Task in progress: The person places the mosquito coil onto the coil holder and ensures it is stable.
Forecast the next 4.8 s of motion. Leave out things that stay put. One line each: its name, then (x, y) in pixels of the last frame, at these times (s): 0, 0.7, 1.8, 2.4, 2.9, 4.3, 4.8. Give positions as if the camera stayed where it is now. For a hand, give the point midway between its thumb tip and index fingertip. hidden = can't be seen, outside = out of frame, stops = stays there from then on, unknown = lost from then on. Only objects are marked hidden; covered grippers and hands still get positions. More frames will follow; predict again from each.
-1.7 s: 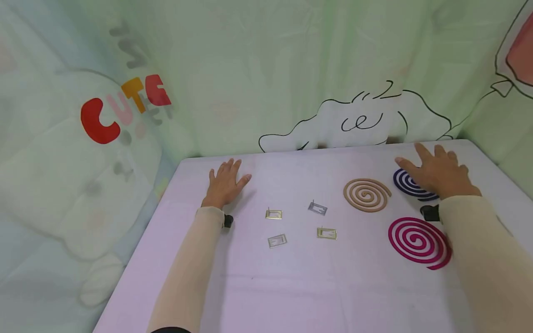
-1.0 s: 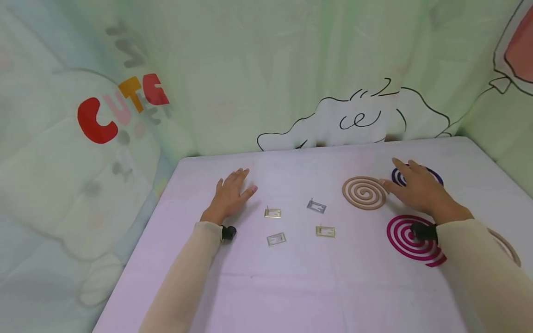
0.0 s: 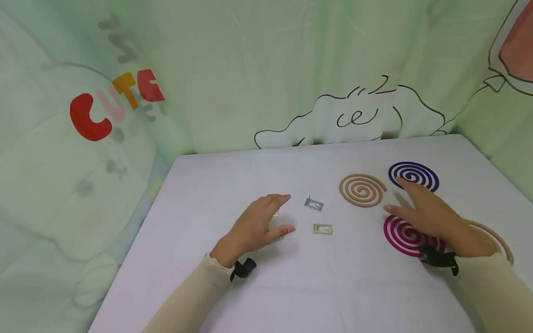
magenta mosquito coil: (413, 235) (413, 235) (413, 235) (413, 235) (412, 236) (399, 235) (387, 235)
left hand: (304, 212) (342, 244) (343, 253) (342, 251) (337, 247) (339, 257) unknown
right hand: (402, 192) (408, 209) (414, 224) (411, 221) (425, 226) (403, 214) (394, 216)

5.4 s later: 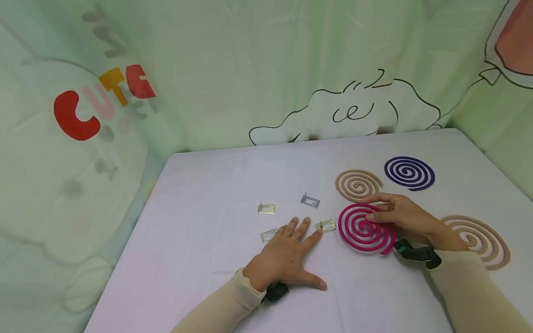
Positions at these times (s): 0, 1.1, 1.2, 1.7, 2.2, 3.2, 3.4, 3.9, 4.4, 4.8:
magenta mosquito coil: (366, 228) (339, 221) (338, 221) (331, 221) (330, 223) (329, 225) stops
right hand: (373, 209) (348, 203) (346, 204) (340, 205) stops

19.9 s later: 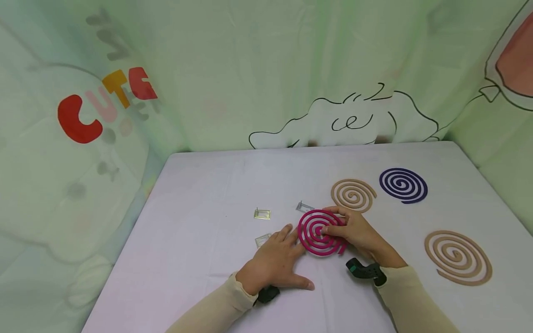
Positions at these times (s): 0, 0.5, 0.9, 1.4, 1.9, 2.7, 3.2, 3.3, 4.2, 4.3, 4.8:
magenta mosquito coil: (322, 232) (327, 232) (333, 232) (343, 232) (358, 233) (377, 229) stops
gold metal coil holder: hidden (325, 237) (334, 236) (345, 236) (356, 235) (374, 234) (376, 233) (376, 234) hidden hidden hidden
left hand: (325, 260) (318, 237) (333, 231) (341, 231) (357, 231) (374, 228) (375, 227) (375, 227) (351, 218) (346, 216) (319, 203)
right hand: (333, 219) (338, 219) (345, 218) (354, 218) (371, 216) (387, 213) (390, 212) (391, 212) (395, 207) (396, 206) (394, 188)

